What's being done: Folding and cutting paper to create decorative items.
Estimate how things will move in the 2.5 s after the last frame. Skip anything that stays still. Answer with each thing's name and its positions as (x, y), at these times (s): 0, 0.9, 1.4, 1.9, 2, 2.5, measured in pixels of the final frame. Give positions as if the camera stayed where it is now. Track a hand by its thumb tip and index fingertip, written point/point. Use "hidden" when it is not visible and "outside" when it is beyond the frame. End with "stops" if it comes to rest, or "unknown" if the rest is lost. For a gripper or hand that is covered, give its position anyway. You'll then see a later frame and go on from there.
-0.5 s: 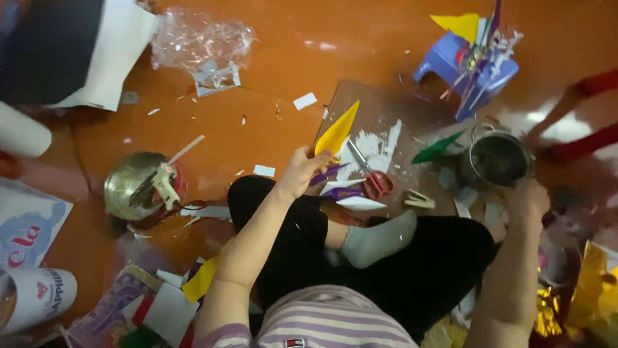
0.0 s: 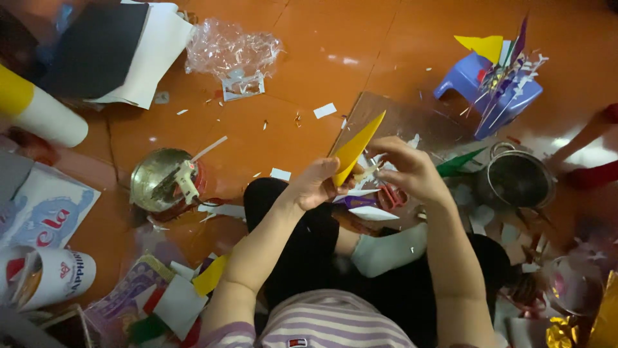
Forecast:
yellow folded paper petal: (356, 148) (354, 163) (357, 172) (355, 182) (352, 184) (361, 173)
left hand: (340, 156)/(355, 162) (345, 172)/(344, 169) (350, 176)/(349, 176) (345, 186)/(346, 181) (344, 187)/(346, 181) (353, 171)/(347, 158)
right hand: (376, 175)/(374, 153) (360, 165)/(364, 164) (358, 173)/(383, 143) (366, 175)/(390, 146) (375, 173)/(396, 148) (436, 186)/(435, 184)

